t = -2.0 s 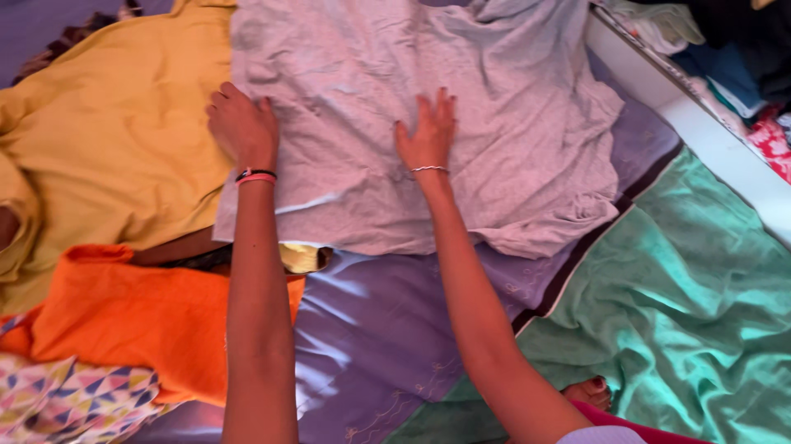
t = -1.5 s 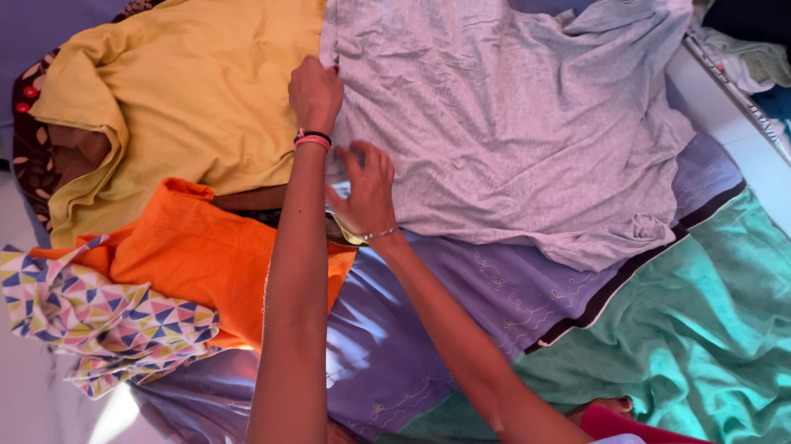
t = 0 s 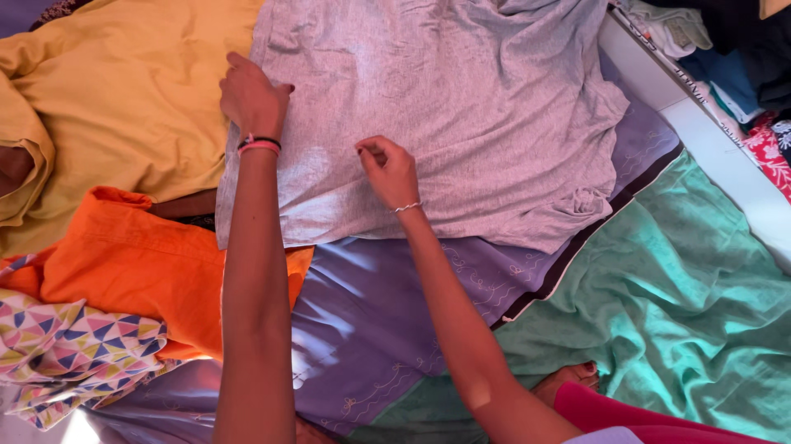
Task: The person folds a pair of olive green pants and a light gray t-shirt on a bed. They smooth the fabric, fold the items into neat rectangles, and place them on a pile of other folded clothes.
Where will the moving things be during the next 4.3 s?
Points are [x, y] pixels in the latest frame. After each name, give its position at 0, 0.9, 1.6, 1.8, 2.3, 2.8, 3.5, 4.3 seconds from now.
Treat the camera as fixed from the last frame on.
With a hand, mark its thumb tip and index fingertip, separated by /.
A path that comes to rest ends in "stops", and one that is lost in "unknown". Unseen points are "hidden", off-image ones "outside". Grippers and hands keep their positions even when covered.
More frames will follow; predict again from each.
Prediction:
light gray t-shirt: [420, 117] [422, 110] [421, 109] [425, 129] [424, 87] [432, 79] [428, 81] [408, 82]
left hand: [292, 91]/[246, 72] [346, 143]/[342, 137] [297, 219]/[304, 207] [288, 236]/[304, 224] [263, 102]/[257, 91] [277, 84]/[234, 78] [270, 113]/[242, 115] [381, 107]/[376, 88]
right hand: [362, 152]/[357, 147] [375, 145]/[380, 137] [479, 213]/[479, 214] [465, 241]/[474, 239] [475, 131]/[475, 110] [477, 130]/[509, 94] [544, 117]/[538, 104] [512, 145]/[505, 119]

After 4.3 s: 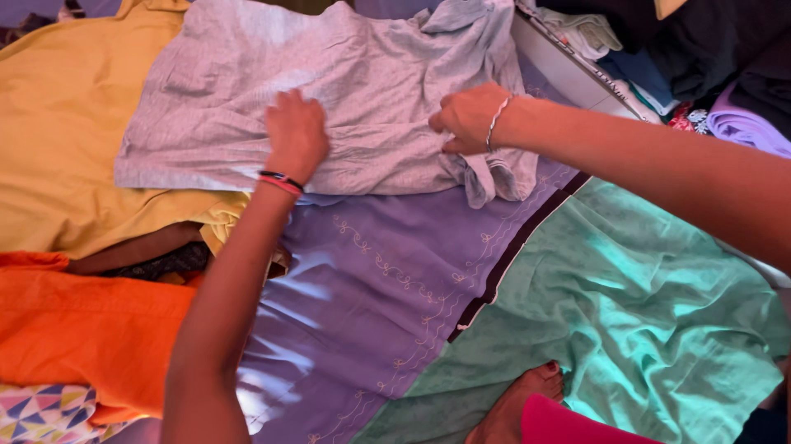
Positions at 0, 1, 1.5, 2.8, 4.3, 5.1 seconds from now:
light gray t-shirt: [340, 105] [345, 96] [352, 95] [357, 102] [356, 112] [346, 131]
left hand: [319, 131]/[311, 113] [391, 100]/[377, 68] [401, 176]/[396, 159] [228, 123]/[215, 117] [167, 131]/[146, 129] [248, 75]/[228, 40]
right hand: [447, 155]/[438, 131] [509, 104]/[526, 67] [523, 160]/[537, 150] [480, 143]/[502, 120] [380, 195]/[373, 183] [435, 48]/[431, 13]

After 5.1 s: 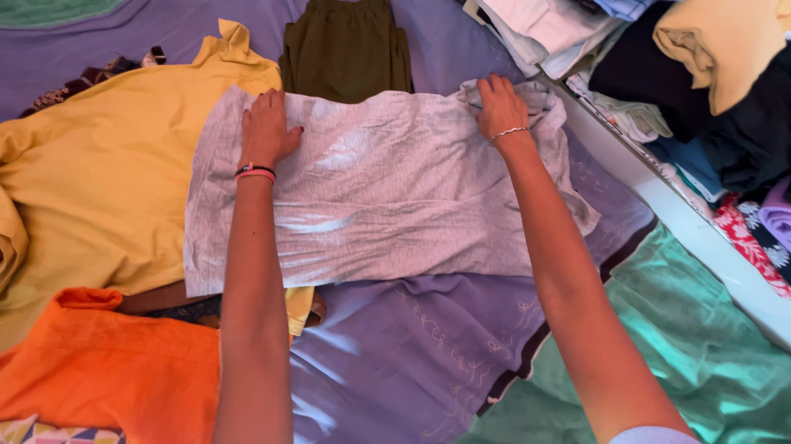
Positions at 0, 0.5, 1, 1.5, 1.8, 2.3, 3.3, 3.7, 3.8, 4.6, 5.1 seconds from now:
light gray t-shirt: [383, 187] [388, 194] [390, 193] [400, 216] [400, 215] [396, 218] [393, 213] [396, 207] [395, 205] [386, 202] [384, 205]
left hand: [295, 127]/[280, 93] [288, 130]/[286, 109] [263, 116]/[267, 104] [281, 190]/[298, 182] [264, 194]/[269, 176] [236, 211]/[236, 211] [264, 196]/[252, 188] [229, 148]/[211, 145] [223, 138]/[206, 141] [392, 156]/[397, 129] [512, 226]/[518, 177]
right hand: [482, 116]/[482, 84] [494, 109]/[494, 97] [503, 124]/[515, 111] [535, 184]/[519, 164] [536, 204]/[517, 176] [533, 210]/[513, 181] [442, 165]/[441, 160] [424, 154]/[430, 149] [425, 150]/[432, 146] [558, 142]/[567, 134] [569, 146]/[565, 164]

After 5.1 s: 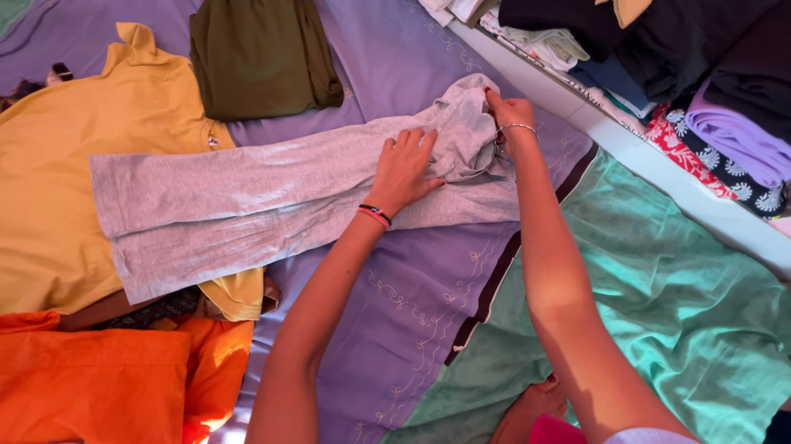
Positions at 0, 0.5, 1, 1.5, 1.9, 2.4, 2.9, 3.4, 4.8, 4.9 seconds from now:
light gray t-shirt: [319, 187] [323, 188] [325, 187] [322, 188] [332, 184] [326, 190] [332, 188] [336, 187] [329, 187] [339, 194]
left hand: [440, 183]/[433, 134] [453, 177]/[456, 172] [458, 197]/[440, 199] [430, 177]/[430, 168] [436, 179]/[441, 159] [379, 134]/[373, 125] [369, 136]/[352, 114] [368, 169]/[345, 134] [129, 204]/[102, 221] [144, 203]/[112, 222]
right hand: [489, 97]/[490, 115] [493, 100]/[485, 115] [484, 112]/[488, 127] [498, 94]/[494, 100] [511, 93]/[524, 79] [471, 115]/[468, 94] [464, 122]/[474, 85] [416, 149]/[427, 121] [221, 198]/[223, 170] [210, 212]/[210, 184]

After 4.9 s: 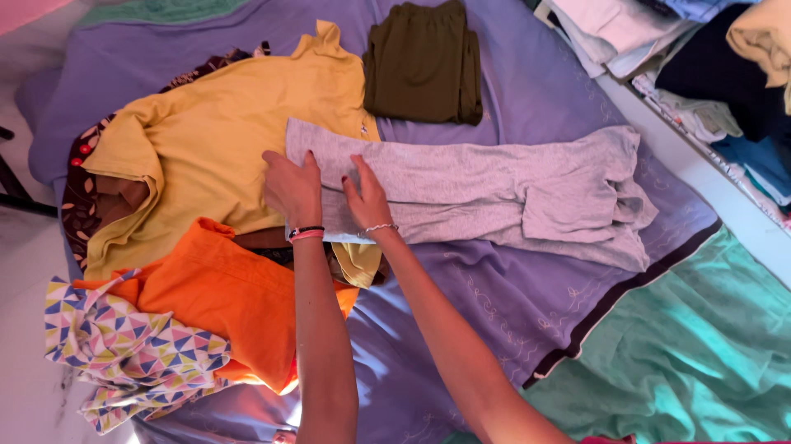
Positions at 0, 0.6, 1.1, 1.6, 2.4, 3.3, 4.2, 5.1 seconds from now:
light gray t-shirt: [467, 194] [507, 189] [513, 185] stops
left hand: [309, 154]/[280, 162] [416, 145]/[399, 119] [478, 174]/[455, 140] [480, 175]/[479, 151] [481, 181]/[479, 152] [481, 188]/[479, 154] [443, 173]/[427, 147] [440, 166]/[443, 139]
right hand: [349, 178]/[356, 154] [429, 133]/[408, 142] [473, 159]/[466, 166] [487, 156]/[489, 162] [491, 160]/[497, 159] [494, 177]/[501, 180] [466, 177]/[476, 151] [455, 165]/[456, 137]

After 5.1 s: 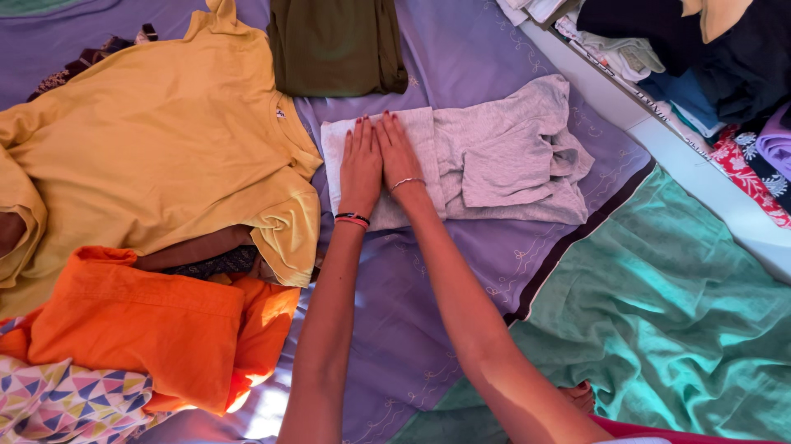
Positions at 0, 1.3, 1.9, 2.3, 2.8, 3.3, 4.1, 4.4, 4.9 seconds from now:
left hand: [370, 152]/[368, 122] [330, 117]/[327, 119] [342, 100]/[335, 119] [340, 119]/[322, 117] [364, 135]/[353, 117] [361, 162]/[337, 127] [350, 236]/[337, 200] [348, 238]/[348, 210] [366, 222]/[366, 197]
right hand: [387, 148]/[383, 118] [416, 122]/[414, 103] [424, 120]/[424, 114] [428, 124]/[434, 112] [390, 141]/[395, 113] [438, 140]/[451, 125] [429, 180]/[440, 175] [434, 189]/[444, 182] [425, 190]/[431, 157]

